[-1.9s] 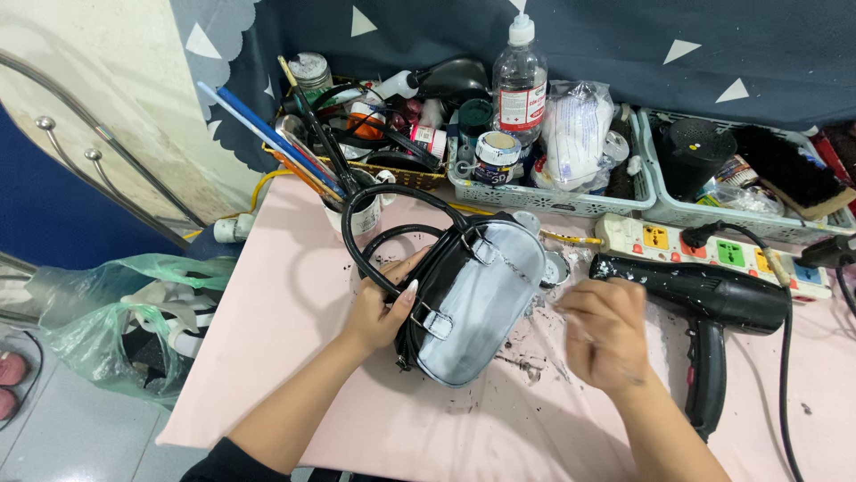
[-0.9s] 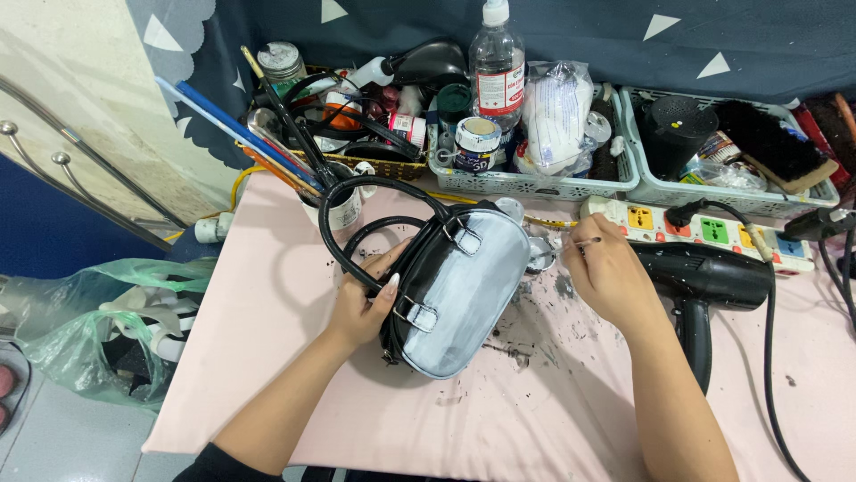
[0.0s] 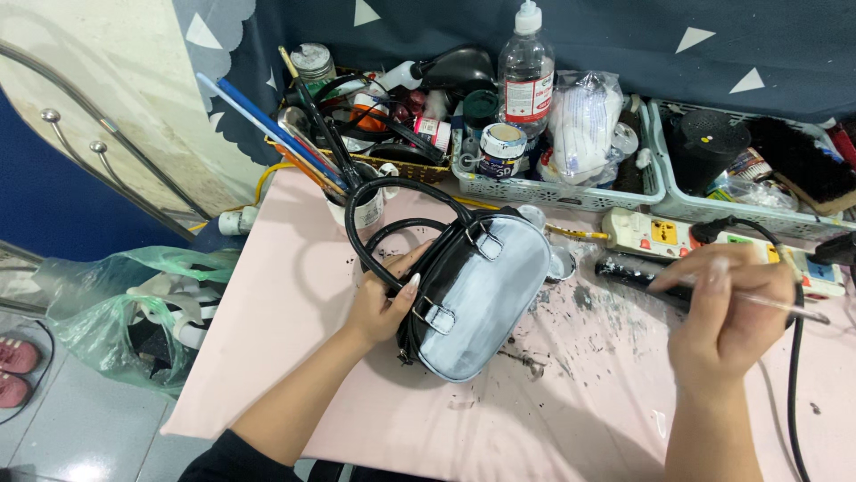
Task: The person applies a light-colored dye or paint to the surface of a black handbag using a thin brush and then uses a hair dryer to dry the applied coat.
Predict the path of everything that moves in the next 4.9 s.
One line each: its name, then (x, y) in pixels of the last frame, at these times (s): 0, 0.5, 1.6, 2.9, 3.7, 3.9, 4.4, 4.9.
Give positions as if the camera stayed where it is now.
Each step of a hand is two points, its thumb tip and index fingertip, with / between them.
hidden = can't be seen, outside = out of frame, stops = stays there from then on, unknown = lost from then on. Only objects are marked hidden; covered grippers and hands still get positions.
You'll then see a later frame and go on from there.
thin clear-handled paintbrush: (722, 291) (568, 292) (550, 314) (540, 344) (568, 301) (533, 348) (556, 317) (529, 400)
right hand: (710, 263)/(715, 271) (577, 281)/(581, 291) (557, 309)/(564, 311) (533, 334)/(542, 343) (579, 296)/(587, 297) (533, 343)/(543, 351) (567, 317)/(558, 322) (523, 384)/(525, 383)

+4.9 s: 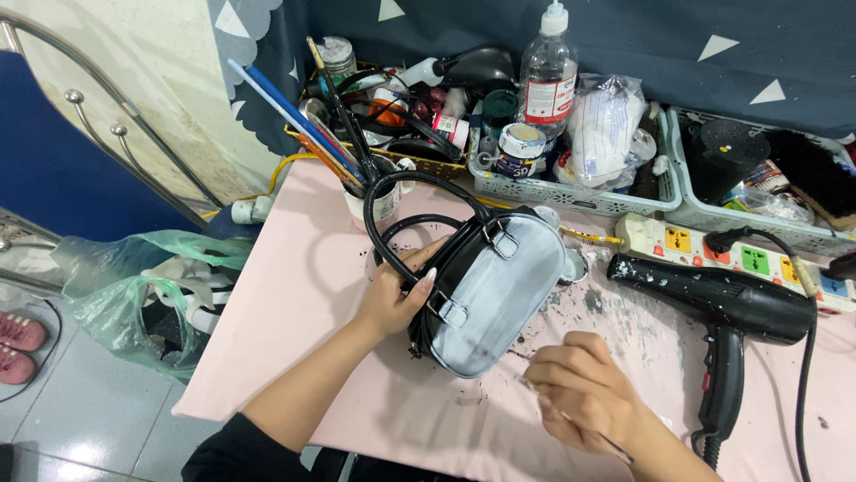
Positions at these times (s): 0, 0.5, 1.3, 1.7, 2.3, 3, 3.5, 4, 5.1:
thin clear-handled paintbrush: (546, 400) (518, 397) (600, 301) (581, 305) (578, 305) (591, 298) (592, 291) (606, 300) (614, 302)
right hand: (539, 384)/(543, 384) (539, 394)/(546, 408) (608, 292)/(600, 306) (592, 317)/(593, 319) (585, 309)/(587, 309) (593, 304)/(596, 309) (600, 297)/(613, 299) (609, 297)/(622, 296) (616, 295)/(629, 300)

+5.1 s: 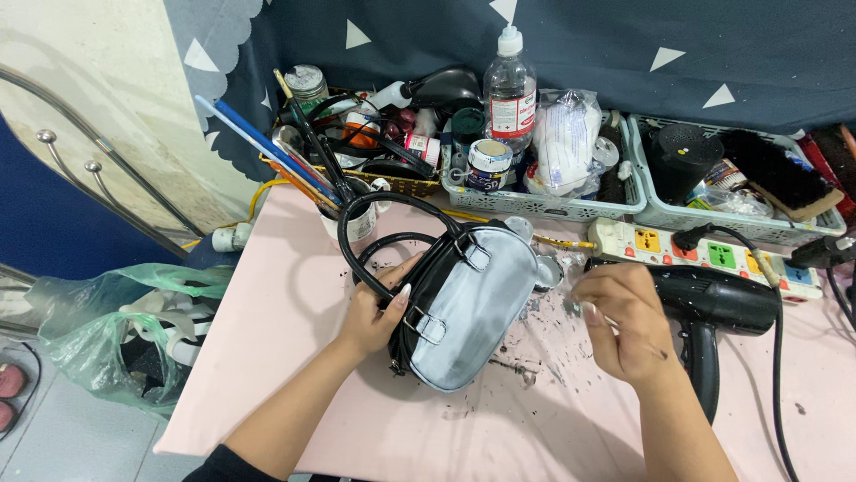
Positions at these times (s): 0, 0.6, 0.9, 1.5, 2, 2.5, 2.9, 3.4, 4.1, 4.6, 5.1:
thin clear-handled paintbrush: (580, 303) (609, 299) (712, 272) (599, 284) (652, 298) (572, 355) (551, 369) (550, 374) (582, 356) (540, 389) (577, 359)
right hand: (582, 295)/(593, 299) (606, 290)/(615, 293) (701, 261)/(688, 272) (593, 288)/(601, 285) (667, 291)/(673, 292) (578, 349)/(582, 350) (569, 361)/(567, 362) (566, 363)/(567, 366) (588, 349)/(591, 353) (542, 410)/(553, 413) (580, 352)/(589, 356)

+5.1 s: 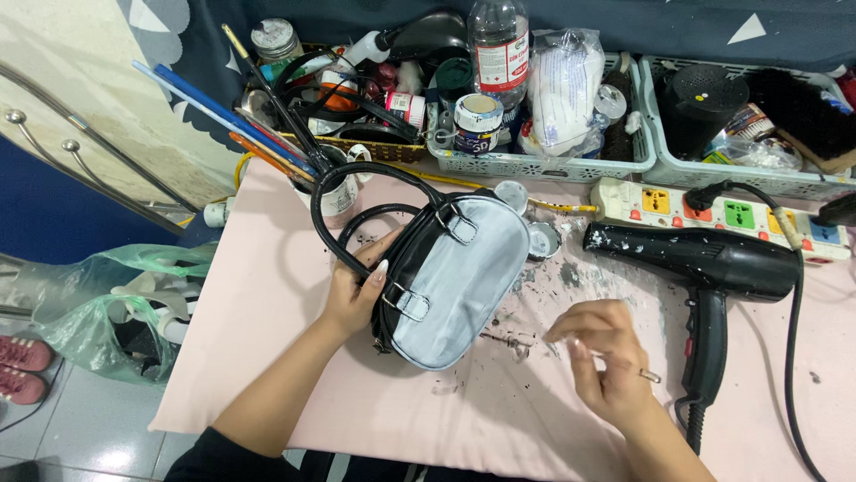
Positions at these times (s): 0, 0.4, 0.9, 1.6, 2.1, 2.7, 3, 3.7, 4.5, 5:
thin clear-handled paintbrush: (564, 340) (526, 384) (634, 273) (585, 265) (595, 268) (589, 266) (647, 256) (689, 259) (569, 310) (573, 323)
right hand: (569, 332)/(577, 337) (530, 393)/(542, 395) (648, 266)/(656, 274) (590, 270)/(596, 268) (601, 266)/(603, 269) (599, 271)/(602, 267) (699, 258)/(693, 260) (691, 249)/(681, 239) (548, 310)/(557, 309) (548, 320)/(561, 319)

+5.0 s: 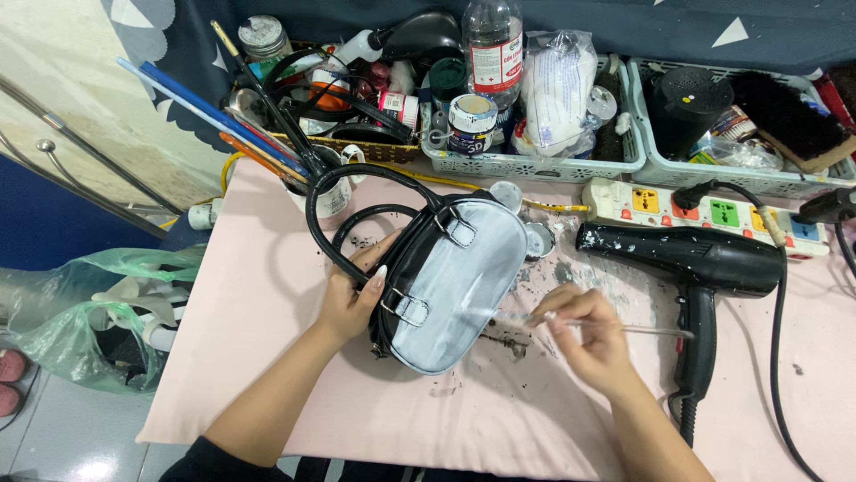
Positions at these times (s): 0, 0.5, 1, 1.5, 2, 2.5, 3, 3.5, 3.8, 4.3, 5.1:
thin clear-handled paintbrush: (572, 323) (571, 309) (566, 322) (537, 375) (525, 406) (566, 327) (533, 384) (569, 326) (582, 318) (542, 356) (599, 305)
right hand: (547, 320)/(561, 319) (544, 308)/(555, 309) (551, 308)/(568, 311) (514, 351)/(527, 351) (494, 391)/(500, 393) (540, 323)/(549, 321) (503, 383)/(514, 378) (538, 315)/(552, 315) (562, 297)/(580, 295) (516, 335)/(529, 330) (567, 283)/(582, 283)

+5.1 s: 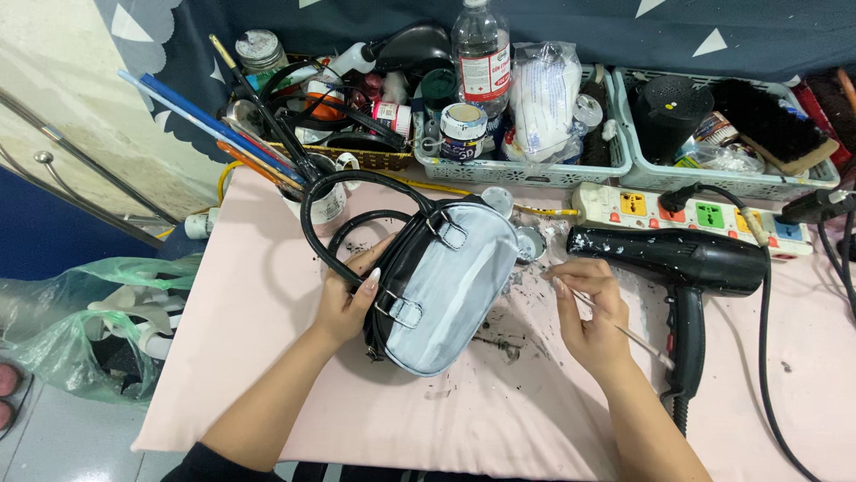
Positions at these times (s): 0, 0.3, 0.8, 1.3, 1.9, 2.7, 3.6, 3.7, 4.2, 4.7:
thin clear-handled paintbrush: (588, 304) (558, 323) (578, 317) (552, 324) (583, 315) (587, 313) (561, 345) (565, 331) (538, 369) (592, 320)
right hand: (557, 283)/(572, 282) (537, 300)/(549, 296) (547, 303)/(559, 301) (534, 308)/(540, 305) (563, 295)/(582, 296) (560, 297)/(571, 297) (534, 336)/(540, 333) (538, 322)/(546, 322) (513, 351)/(524, 346) (562, 298)/(575, 299)

